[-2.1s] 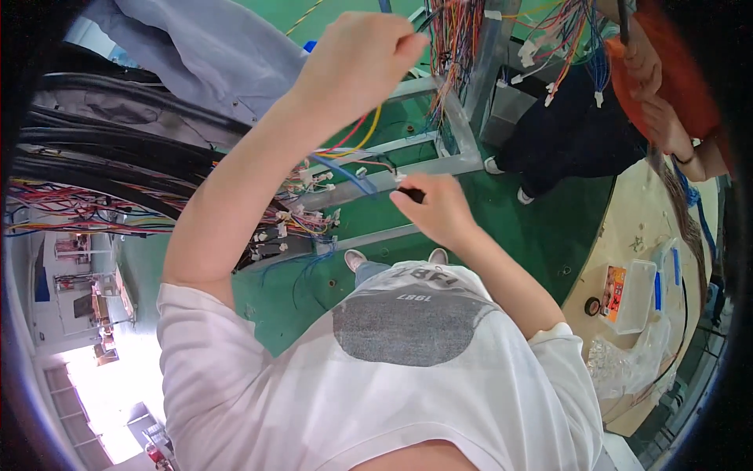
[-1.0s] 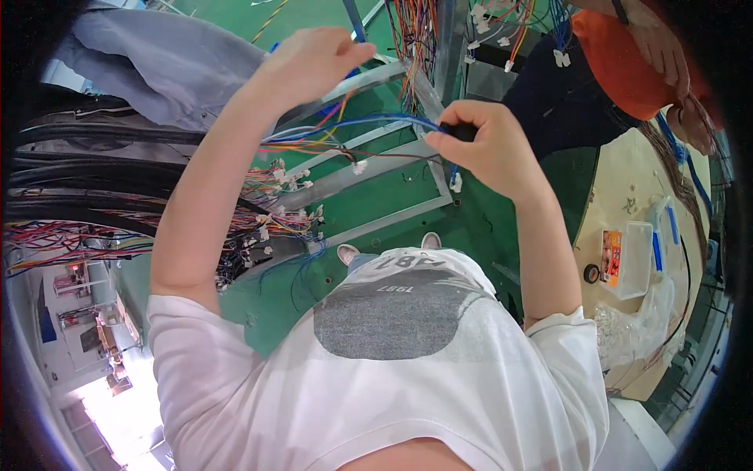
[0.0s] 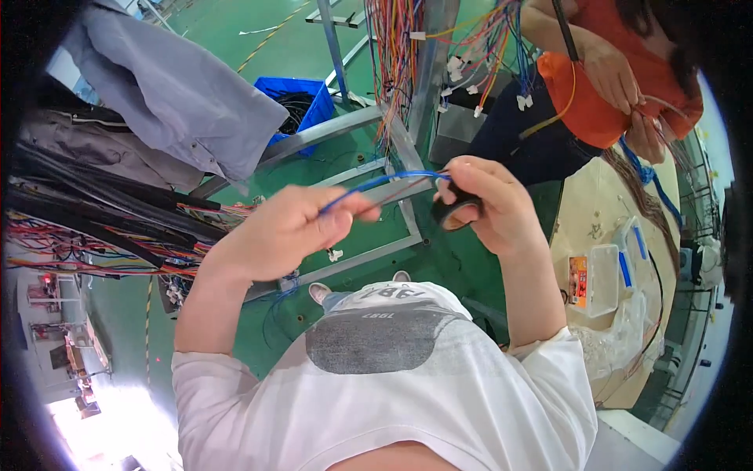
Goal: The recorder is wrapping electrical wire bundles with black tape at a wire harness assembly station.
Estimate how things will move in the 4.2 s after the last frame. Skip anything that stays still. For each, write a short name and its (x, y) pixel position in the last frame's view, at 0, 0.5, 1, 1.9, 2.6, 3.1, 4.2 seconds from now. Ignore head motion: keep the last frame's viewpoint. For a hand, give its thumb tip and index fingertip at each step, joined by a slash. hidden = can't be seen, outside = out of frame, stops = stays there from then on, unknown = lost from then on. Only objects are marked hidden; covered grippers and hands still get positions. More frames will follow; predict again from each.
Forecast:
black tape roll: (455, 210) (440, 209) (422, 209) (407, 206) (413, 197) (404, 193) hidden
black-sleeved wire harness with blue wires: (359, 191) (387, 205) (400, 209) (410, 195) (395, 184) (396, 170) (390, 205)
left hand: (352, 215)/(362, 218) (396, 231)/(395, 223) (375, 220)/(372, 213) (384, 220)/(403, 181) (392, 206)/(393, 146) (385, 187)/(399, 154) (411, 207)/(419, 175)
right hand: (462, 162)/(449, 187) (415, 215)/(430, 211) (418, 225)/(430, 204) (418, 197)/(417, 199) (436, 166)/(417, 167) (420, 203)/(408, 169) (413, 190)/(445, 131)

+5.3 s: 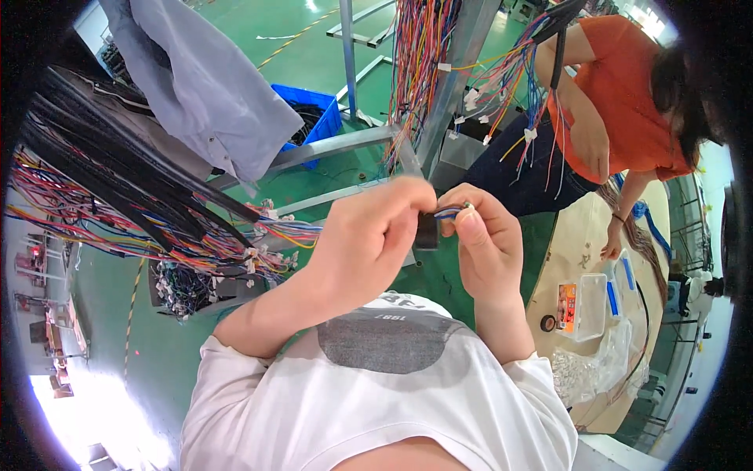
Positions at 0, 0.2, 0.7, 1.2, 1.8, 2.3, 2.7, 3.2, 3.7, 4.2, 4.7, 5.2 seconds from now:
black tape roll: (426, 232) (442, 251) (445, 239) (450, 218) (427, 166) (439, 272) (413, 249) (405, 230) (396, 210) (386, 190) (415, 227) (432, 241)
black-sleeved wire harness with blue wires: (441, 214) (446, 224) (447, 222) (430, 234) (427, 221) (440, 236) (409, 224) (407, 202) (394, 216) (390, 220) (466, 226) (429, 221)
left hand: (411, 209)/(421, 206) (417, 224)/(433, 222) (434, 232)/(435, 219) (452, 242)/(450, 197) (447, 175)/(454, 191) (449, 245)/(447, 221) (414, 251)/(405, 236) (400, 218)/(401, 215) (392, 231)/(384, 229) (406, 230)/(399, 160) (447, 291)/(446, 188) (436, 233)/(425, 222)
right hand: (467, 216)/(443, 215) (476, 210)/(450, 213) (480, 220)/(460, 221) (480, 220)/(467, 213) (472, 225)/(476, 205) (463, 229)/(470, 213) (424, 224)/(419, 211) (419, 207)/(412, 196) (408, 227)/(405, 211) (415, 223)/(415, 208) (490, 208)/(495, 186) (457, 205)/(455, 191)

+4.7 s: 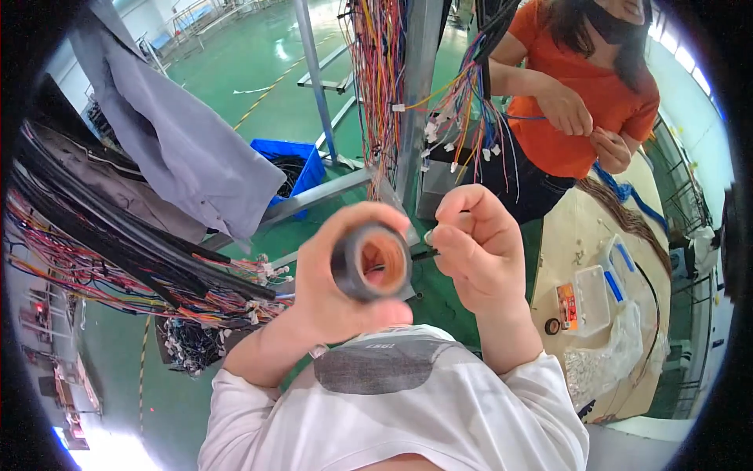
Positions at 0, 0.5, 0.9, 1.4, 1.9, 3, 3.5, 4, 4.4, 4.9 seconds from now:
black tape roll: (372, 263) (403, 272) (387, 256) (368, 237) (370, 221) (466, 241) (561, 248) (443, 247) (418, 219) (394, 271)
black-sleeved wire harness with blue wires: (420, 254) (395, 255) (398, 245) (387, 256) (416, 241) (440, 219) (456, 231) (402, 241) (422, 254) (442, 257)
left hand: (405, 312)/(398, 224) (407, 264)/(394, 256) (389, 255)/(380, 257) (390, 271)/(377, 204) (387, 254)/(391, 191) (412, 218)/(406, 218) (403, 252)/(384, 244) (399, 267)/(402, 210) (434, 251)/(427, 205) (390, 300)/(428, 211)
right hand: (442, 234)/(444, 213) (416, 237)/(412, 224) (378, 255)/(402, 237) (384, 261)/(391, 263) (445, 226)/(439, 231) (498, 203)/(486, 212) (597, 221)/(583, 228) (466, 204)/(452, 222) (437, 232)/(440, 247) (474, 230)/(465, 259)

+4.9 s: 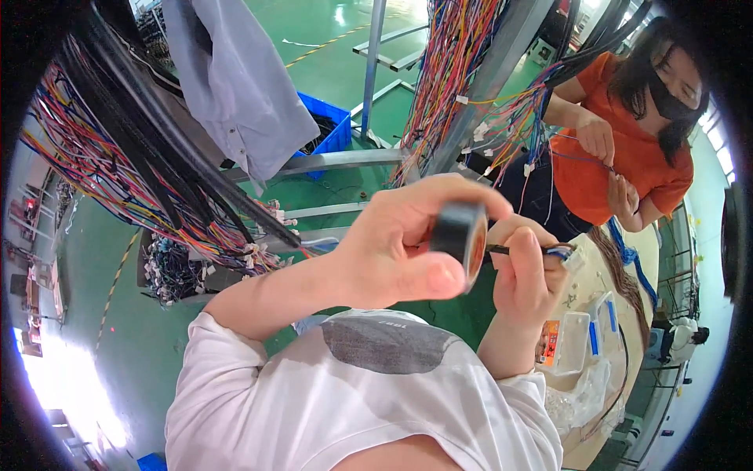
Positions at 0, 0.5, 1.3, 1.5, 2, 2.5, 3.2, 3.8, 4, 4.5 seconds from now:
black tape roll: (460, 245) (465, 268) (444, 193) (489, 281) (467, 246) (447, 217) (478, 281) (468, 229) (466, 216) (487, 256)
black-sleeved wire harness with blue wires: (494, 248) (468, 245) (457, 247) (444, 260) (461, 252) (474, 260) (495, 242) (447, 246) (430, 256) (474, 247)
left hand: (474, 268)/(493, 202) (477, 261)/(473, 245) (468, 221)/(469, 199) (471, 341)/(497, 234) (467, 267)/(470, 242) (456, 243)/(458, 209) (485, 246)/(481, 242) (455, 266)/(469, 200) (477, 244)/(480, 212) (477, 274)/(483, 235)
right hand: (521, 235)/(504, 259) (504, 229)/(499, 257) (511, 244)/(503, 266) (530, 235)/(517, 270) (480, 243)/(488, 264) (466, 253)/(471, 263) (519, 221)/(504, 241) (475, 238)/(485, 253) (482, 235)/(484, 249) (532, 226)/(514, 256)

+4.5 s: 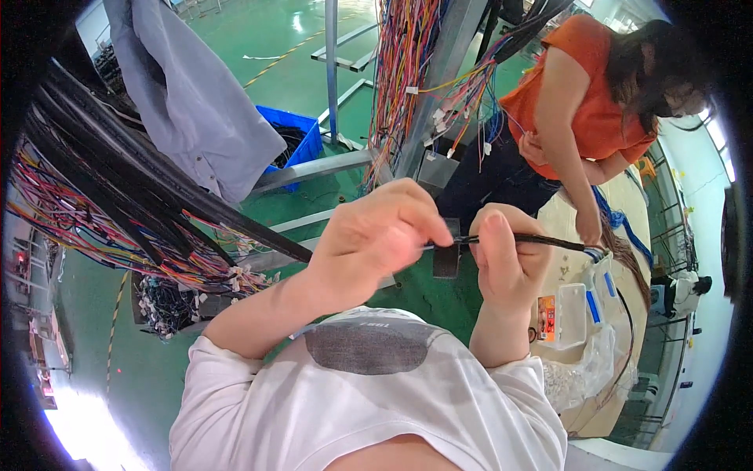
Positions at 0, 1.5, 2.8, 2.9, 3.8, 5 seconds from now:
black tape roll: (446, 253) (417, 309) (398, 242) (395, 276) (395, 192) (378, 271)
black-sleeved wire harness with blue wires: (433, 245) (462, 258) (439, 258) (438, 256) (425, 239) (431, 237)
left hand: (432, 275)/(442, 231) (454, 274)/(446, 267) (417, 287)/(419, 214) (410, 313)/(421, 219) (411, 206)/(420, 183) (386, 315)/(396, 205)
right hand: (495, 213)/(481, 246) (467, 238)/(466, 255) (473, 229)/(461, 269) (467, 219)/(457, 260) (496, 208)/(478, 257) (500, 187)/(494, 243)

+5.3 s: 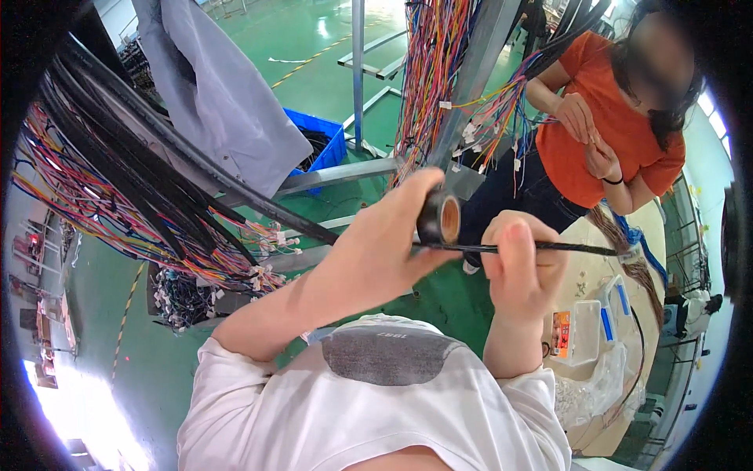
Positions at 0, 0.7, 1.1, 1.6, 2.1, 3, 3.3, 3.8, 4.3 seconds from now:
black tape roll: (439, 219) (435, 243) (410, 235) (424, 242) (436, 248) hidden hidden hidden hidden
black-sleeved wire harness with blue wires: (435, 246) (441, 229) (401, 197) (395, 248) (379, 244) (308, 258) (307, 221) (200, 266) (163, 331)
left hand: (446, 256)/(447, 190) (435, 247)/(435, 221) (409, 214)/(405, 213) (394, 266)/(383, 263) (365, 244)/(371, 251) (357, 293)/(363, 279) (368, 303)/(369, 291) (193, 246)/(154, 233) (180, 317)/(173, 311)
right hand: (516, 214)/(497, 250) (524, 180)/(517, 233) (394, 241)/(417, 215) (397, 271)/(400, 268) (428, 256)/(427, 245) (410, 228)/(413, 232) (300, 246)/(304, 235) (260, 332)/(261, 311) (201, 235)/(222, 224)

